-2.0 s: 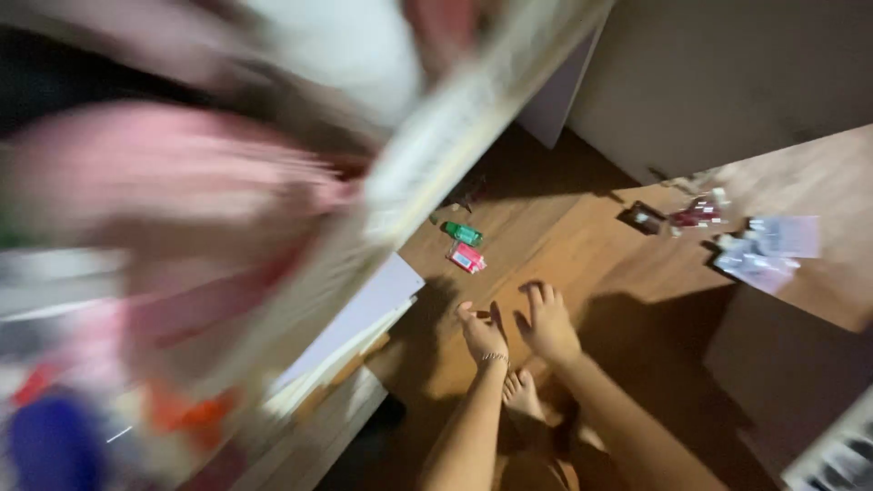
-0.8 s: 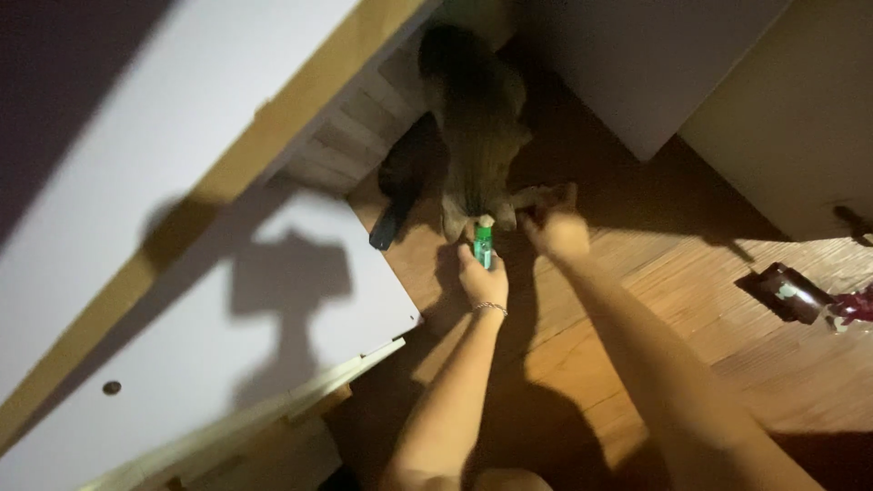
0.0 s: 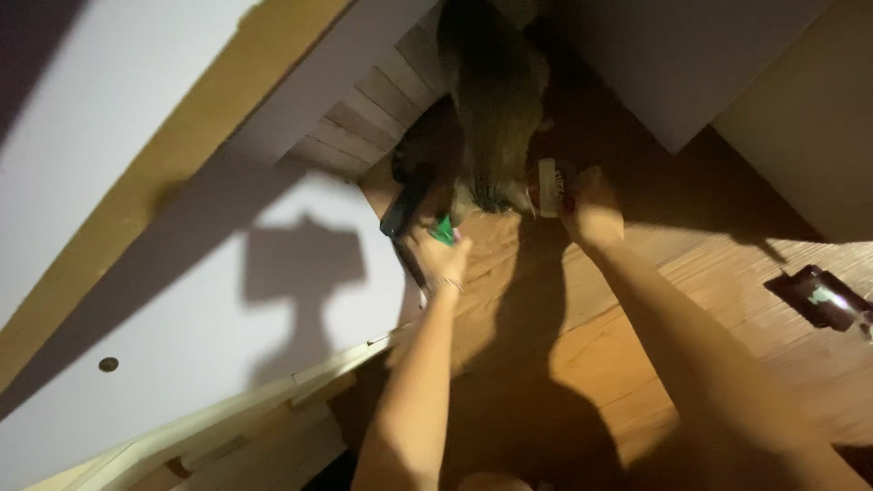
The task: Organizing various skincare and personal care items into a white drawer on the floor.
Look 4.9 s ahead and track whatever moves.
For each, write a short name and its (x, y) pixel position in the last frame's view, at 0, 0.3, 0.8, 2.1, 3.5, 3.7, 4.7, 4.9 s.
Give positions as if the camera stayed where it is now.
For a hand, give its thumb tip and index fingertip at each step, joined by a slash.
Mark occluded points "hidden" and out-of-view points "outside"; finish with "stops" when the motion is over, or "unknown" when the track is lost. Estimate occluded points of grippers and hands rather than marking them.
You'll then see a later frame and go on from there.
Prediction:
small green bottle: (443, 230) (401, 190) (418, 209) outside outside outside outside outside
long black tube: (406, 202) hidden hidden outside outside outside outside outside
round red tub with tape strip: (554, 188) (540, 215) (525, 236) outside outside stops
left hand: (462, 236)/(430, 229) (401, 209)/(378, 192) (408, 230)/(388, 209) outside unknown
right hand: (547, 228)/(559, 188) (548, 237)/(558, 215) (536, 256)/(546, 247) outside outside outside outside outside

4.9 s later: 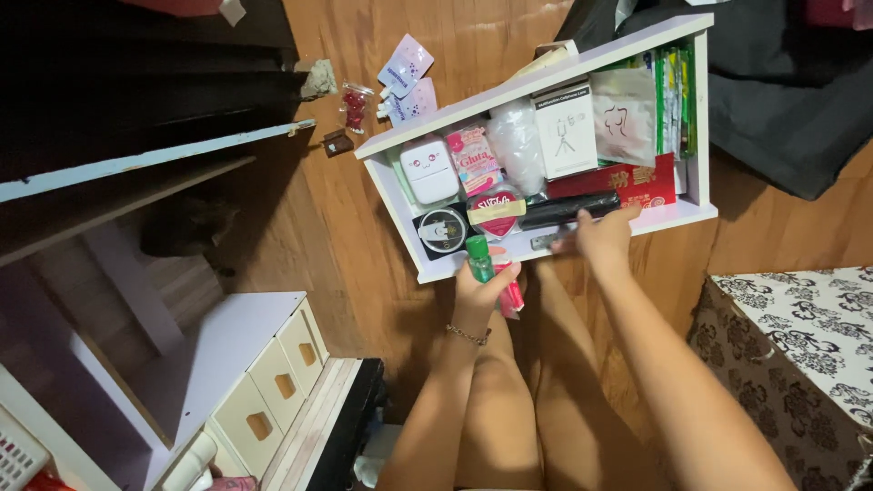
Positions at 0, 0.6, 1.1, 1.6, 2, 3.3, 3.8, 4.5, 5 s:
small green bottle: (479, 259) (512, 245) (477, 253) (494, 256) (503, 252) (608, 157) stops
pink-red packet with barcode: (509, 289) (549, 257) (625, 184) (640, 179) (643, 173) (634, 209) stops
left hand: (514, 268)/(503, 253) (542, 261)/(536, 231) (505, 260)/(493, 252) (503, 265)/(498, 245) (509, 265)/(493, 256) outside/(474, 476) unknown
right hand: (588, 212)/(634, 204) (558, 258)/(551, 237) (636, 198)/(638, 166) (661, 185)/(664, 165) (655, 183)/(672, 166) (644, 309)/(623, 296) unknown

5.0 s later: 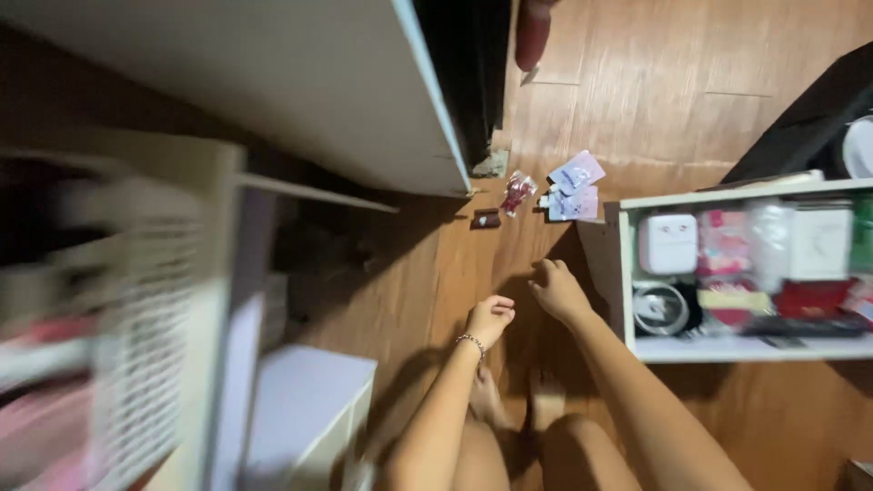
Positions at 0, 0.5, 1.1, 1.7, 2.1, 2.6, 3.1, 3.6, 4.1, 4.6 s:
bunch of lilac niacinamide pouches: (573, 187) (573, 187) (598, 182) (522, 212) (476, 258) (483, 258) (487, 256) (481, 269) (573, 402) (773, 404)
clear bag of red capsules: (517, 194) (517, 194) (517, 194) (517, 194) (517, 194) (517, 194) (533, 205) (490, 212) (609, 312) (708, 270)
small brown case: (486, 218) (486, 218) (486, 218) (486, 218) (486, 218) (502, 233) hidden hidden hidden hidden
left hand: (513, 313)/(513, 304) (538, 247)/(533, 239) (528, 241)/(528, 237) (542, 231)/(516, 188) (474, 261)/(469, 250) (478, 262)/(484, 251) (481, 259)/(491, 248) (473, 272)/(487, 253) (561, 402)/(573, 346) (765, 415)/(772, 358)
right hand: (533, 283)/(538, 263) (551, 210)/(556, 186) (572, 200)/(569, 186) (521, 205)/(523, 189) (501, 208)/(504, 198) (493, 236)/(491, 234) (526, 217)/(557, 210) (501, 230)/(507, 220) (616, 344)/(619, 330) (733, 292)/(735, 286)

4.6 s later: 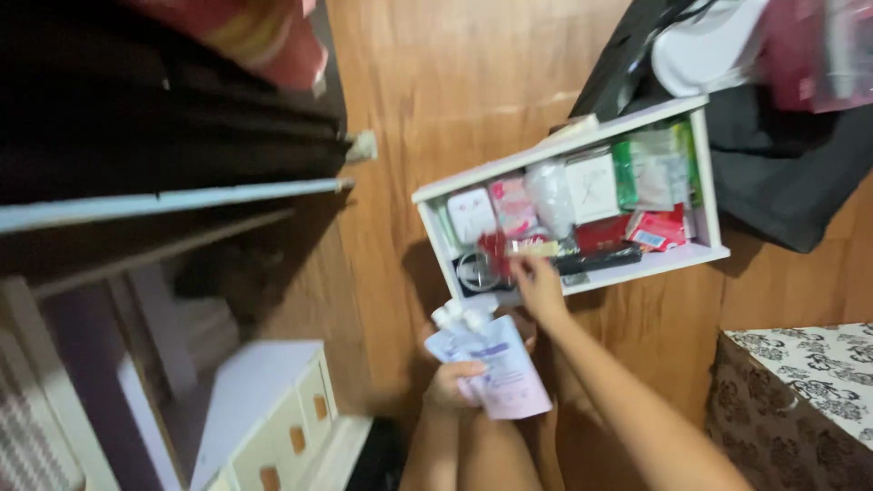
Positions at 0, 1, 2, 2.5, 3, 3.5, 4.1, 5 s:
bunch of lilac niacinamide pouches: (488, 361) (486, 407) (579, 350) (594, 344) (542, 351) (491, 360) (489, 364) (505, 360)
clear bag of red capsules: (495, 255) (471, 230) (624, 220) (631, 224) (613, 229) stops
small brown case: hidden (487, 360) (599, 293) (614, 287) (542, 288) (477, 255) (477, 256) (504, 276)
left hand: (481, 372)/(502, 325) (471, 416)/(482, 366) (577, 362)/(575, 332) (592, 358)/(592, 327) (542, 364)/(535, 334) (485, 366)/(481, 340) (482, 370)/(487, 349) (501, 369)/(499, 342)
right hand: (513, 269)/(517, 263) (476, 230)/(481, 229) (635, 242)/(628, 251) (630, 246)/(620, 225) (553, 294)/(550, 287) (505, 278)/(496, 266) (519, 276)/(508, 264) (536, 268)/(526, 263)

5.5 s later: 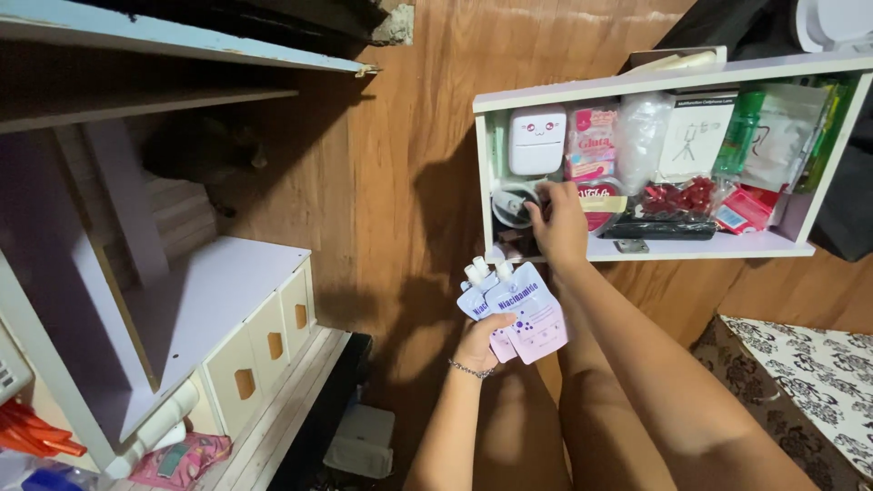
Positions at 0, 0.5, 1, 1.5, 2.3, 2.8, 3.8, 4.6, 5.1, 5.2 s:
bunch of lilac niacinamide pouches: (514, 311) (527, 292) (532, 294) (512, 310) (506, 312) (498, 320) (491, 329) outside outside outside
small brown case: (516, 239) (516, 239) (516, 239) (519, 211) (526, 194) stops
clear round case with white cable: (516, 205) (647, 135) (637, 123) (638, 131) (628, 135) (528, 242) (525, 218) stops
left hand: (511, 319)/(514, 291) (518, 299)/(523, 275) (521, 303)/(525, 273) (504, 314)/(508, 291) (500, 321)/(507, 297) (493, 324)/(498, 300) (495, 334)/(488, 307) outside outside outside
right hand: (527, 207)/(541, 187) (670, 143)/(680, 149) (627, 161)/(642, 118) (533, 225)/(529, 207) (618, 151)/(662, 107) (535, 233)/(549, 220) (533, 287)/(538, 274) outside outside outside

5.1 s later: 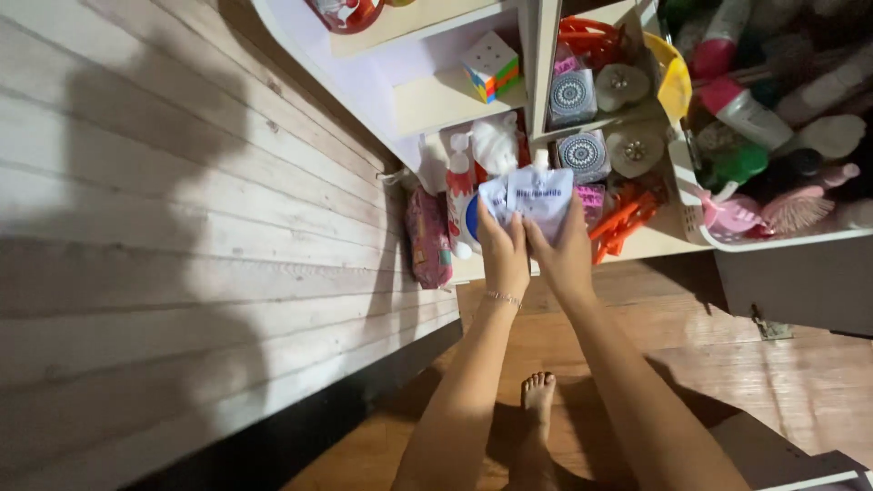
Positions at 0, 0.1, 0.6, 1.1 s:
bunch of lilac niacinamide pouches: (529, 202) (523, 202) (516, 191) (567, 210)
left hand: (517, 218)/(479, 198) (515, 212)/(480, 189) (507, 209)/(474, 191) (734, 454)/(719, 415)
right hand: (528, 227)/(559, 190) (522, 217)/(565, 177) (527, 225)/(543, 199) (747, 464)/(782, 441)

